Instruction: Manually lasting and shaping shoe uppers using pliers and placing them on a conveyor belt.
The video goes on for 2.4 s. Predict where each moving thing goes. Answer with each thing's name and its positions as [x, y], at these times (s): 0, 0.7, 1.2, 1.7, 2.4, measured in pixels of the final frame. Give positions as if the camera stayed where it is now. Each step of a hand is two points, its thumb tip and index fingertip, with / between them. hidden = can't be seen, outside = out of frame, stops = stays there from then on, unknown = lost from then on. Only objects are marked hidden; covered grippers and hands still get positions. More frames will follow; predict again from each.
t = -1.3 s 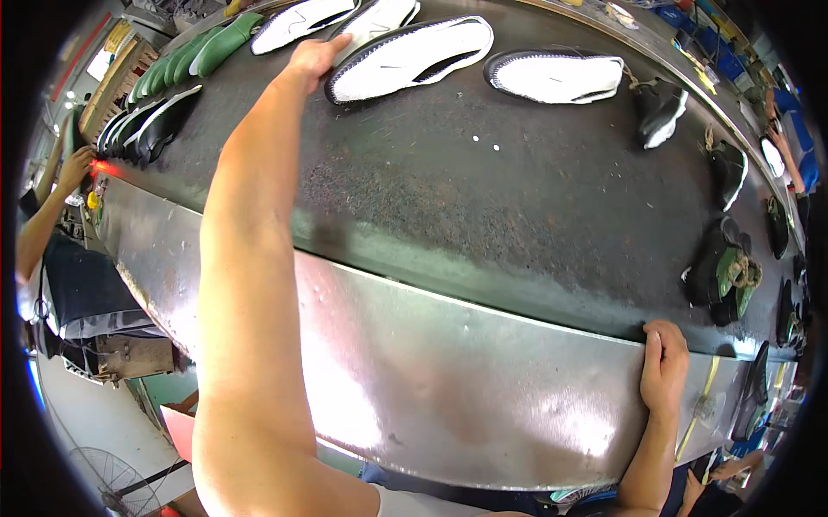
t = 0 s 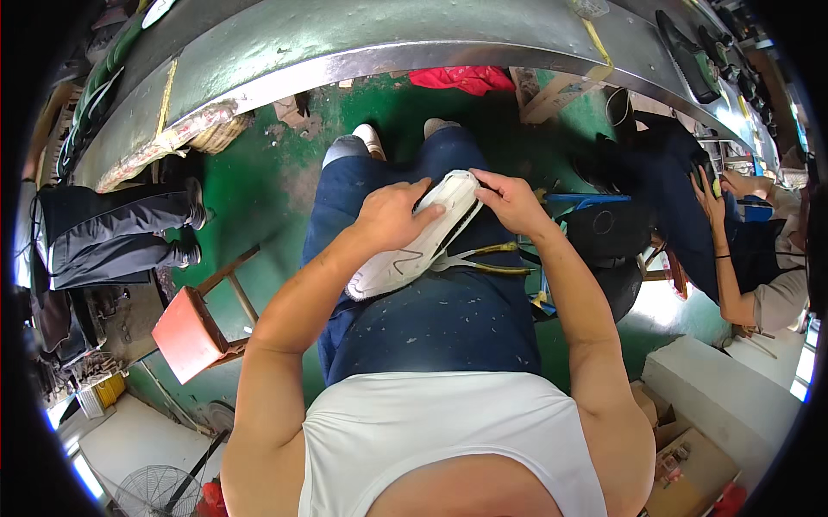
black shoe upper on last with white insole: [417, 240] [417, 233] [399, 199] [351, 223] [341, 220]
lasting pliers with yellow handles: [476, 260] [476, 260] [490, 253] [399, 218] [359, 194]
left hand: [439, 213]/[424, 182] [427, 196]/[431, 180] [407, 148]/[389, 110] [333, 181]/[325, 138] [315, 179]/[316, 148]
right hand: [475, 193]/[470, 171] [474, 177]/[467, 164] [501, 274]/[503, 244] [430, 260]/[415, 247] [386, 216]/[394, 198]

